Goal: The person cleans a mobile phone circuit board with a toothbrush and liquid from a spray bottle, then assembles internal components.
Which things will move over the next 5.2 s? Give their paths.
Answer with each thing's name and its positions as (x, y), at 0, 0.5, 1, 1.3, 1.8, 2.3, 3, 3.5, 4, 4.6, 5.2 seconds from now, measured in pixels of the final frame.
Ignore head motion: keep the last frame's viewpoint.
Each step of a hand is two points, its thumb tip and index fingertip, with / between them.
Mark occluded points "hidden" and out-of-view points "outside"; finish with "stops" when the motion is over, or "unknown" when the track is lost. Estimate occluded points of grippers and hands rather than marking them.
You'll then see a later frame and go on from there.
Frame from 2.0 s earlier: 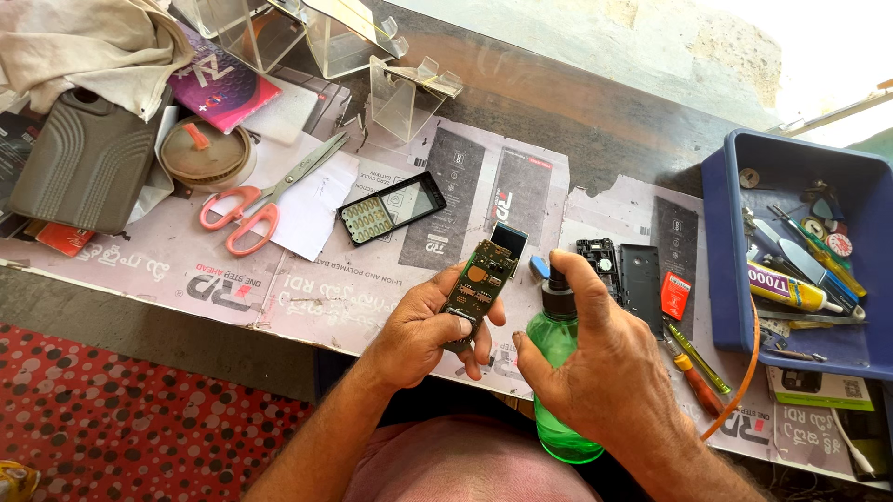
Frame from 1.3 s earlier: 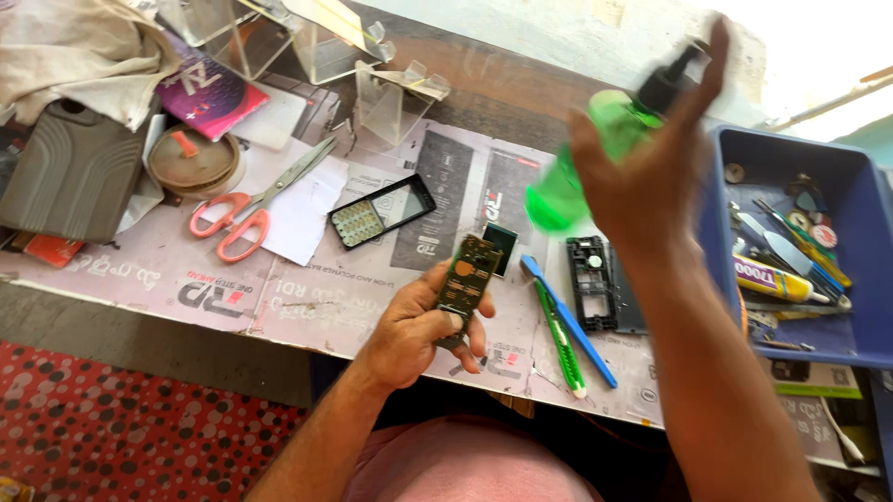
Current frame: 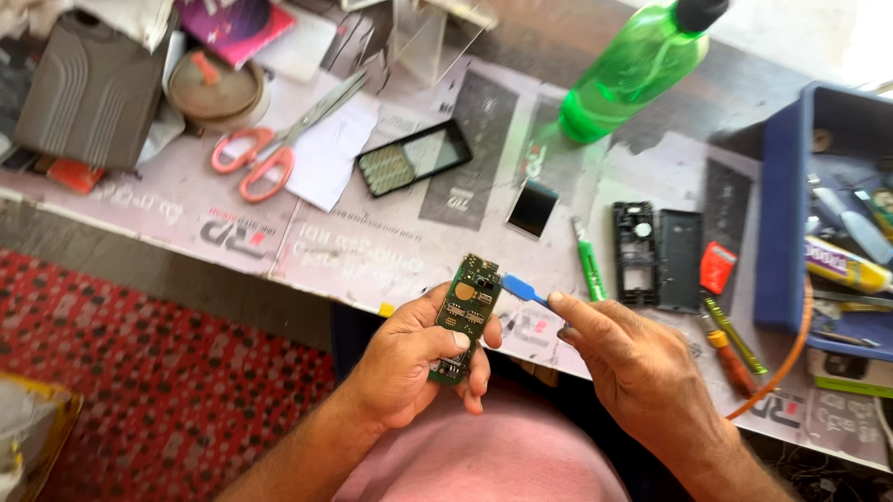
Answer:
green phone circuit board: (465, 318) (450, 362) stops
blue toothbrush: (561, 308) (555, 327) (517, 355) (522, 344) (521, 345) (519, 339) (485, 331) (493, 330) (502, 335) (515, 343) (520, 341)
small metal shield cover with label: (451, 360) (438, 395) stops
left hand: (460, 341)/(487, 303) (445, 376)/(473, 358) stops
right hand: (569, 334)/(560, 291) (569, 361)/(551, 321) (547, 398)/(518, 350) (542, 390)/(520, 345) (543, 392)/(517, 348) (539, 384)/(518, 338) (515, 370)/(487, 327) (524, 369)/(501, 328) (533, 374)/(505, 336) (544, 383)/(517, 345) (542, 384)/(517, 347)

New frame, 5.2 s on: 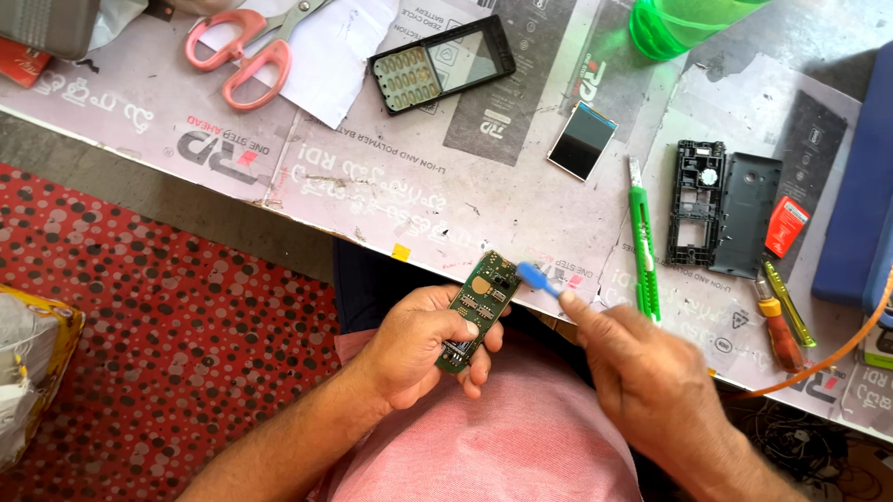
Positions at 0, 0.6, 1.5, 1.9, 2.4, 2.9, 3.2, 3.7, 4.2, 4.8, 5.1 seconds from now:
blue toothbrush: (568, 301) (556, 311) (555, 313) (557, 310) (582, 295) (572, 298) (563, 305) (549, 298) (528, 283) (533, 283) (557, 295)
right hand: (583, 344)/(559, 303) (580, 349)/(558, 306) (580, 350)/(559, 307) (581, 348)/(561, 305) (589, 341)/(571, 295) (589, 347)/(562, 301) (588, 344)/(563, 299) (572, 338)/(551, 291) (552, 331)/(526, 284) (559, 326)/(536, 283) (572, 340)/(552, 296)

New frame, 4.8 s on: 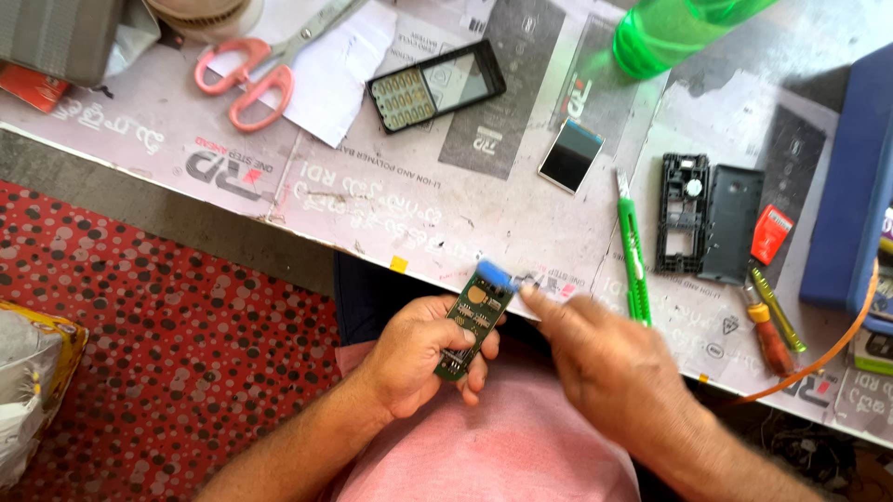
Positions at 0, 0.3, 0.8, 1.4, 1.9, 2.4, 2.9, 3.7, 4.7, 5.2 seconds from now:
green phone circuit board: (473, 322) (473, 322) (471, 323) (472, 324) (476, 317) (467, 322) (469, 323) (470, 321) (457, 304) (453, 310)
blue toothbrush: (527, 293) (551, 304) (522, 299) (521, 299) (567, 299) (522, 332) (591, 239) (593, 249) stops
small metal shield cover with label: (458, 354) (457, 355) (455, 355) (457, 358) (460, 351) (454, 293) (459, 306) (503, 369) (504, 344) (489, 348)
left hand: (467, 335)/(494, 325) (466, 333)/(495, 324) (468, 333)/(495, 324) (467, 335)/(494, 323) (467, 332)/(495, 321) (454, 301)/(485, 326) (463, 318)/(489, 321) (439, 292)/(504, 309) (472, 332)/(492, 296) (474, 339)/(482, 317)
right hand: (554, 335)/(530, 293) (567, 348)/(546, 305) (554, 335)/(530, 292) (553, 334)/(526, 292) (588, 346)/(562, 303) (547, 370)/(523, 332) (587, 271)/(592, 234) (526, 376)/(532, 363) (521, 352)/(524, 344) (500, 355)/(510, 339)

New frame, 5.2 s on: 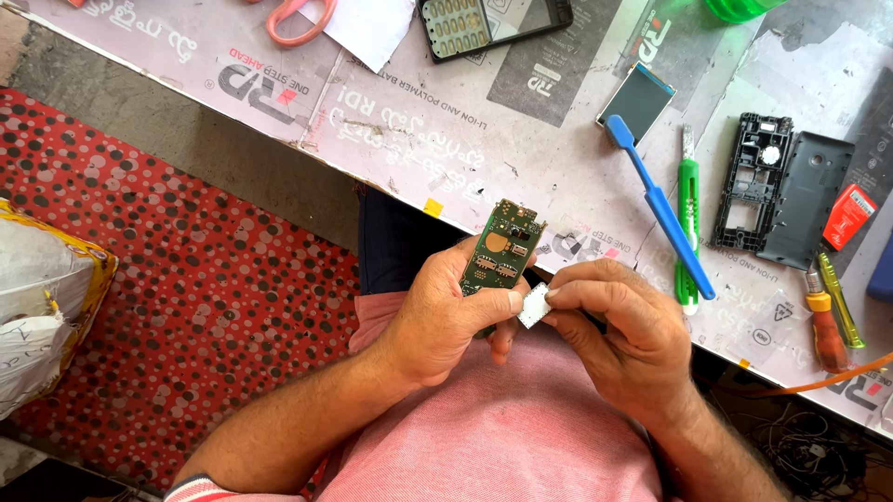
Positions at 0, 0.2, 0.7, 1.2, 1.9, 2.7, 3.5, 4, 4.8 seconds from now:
green phone circuit board: (498, 264) (500, 264) (501, 264) (500, 266) (484, 252) (486, 249) (493, 265) (532, 264) (535, 235)
small metal shield cover with label: (534, 305) (534, 303) (533, 303) (533, 305) (531, 286) (534, 279) (551, 276) (579, 273) (604, 258)
left hand: (519, 294)/(527, 274) (517, 294)/(532, 267) (516, 293)/(532, 268) (512, 292)/(530, 271) (517, 298)/(514, 246) (512, 289)/(514, 239) (463, 239)/(524, 240) (507, 252)/(541, 236) (506, 222)/(545, 202)
right hand: (545, 315)/(559, 297) (546, 311)/(557, 291) (546, 310)/(555, 296) (546, 313)/(556, 300) (539, 301)/(552, 282) (540, 298)/(553, 273) (551, 301)/(562, 270) (577, 294)/(588, 261) (599, 275)/(618, 242)

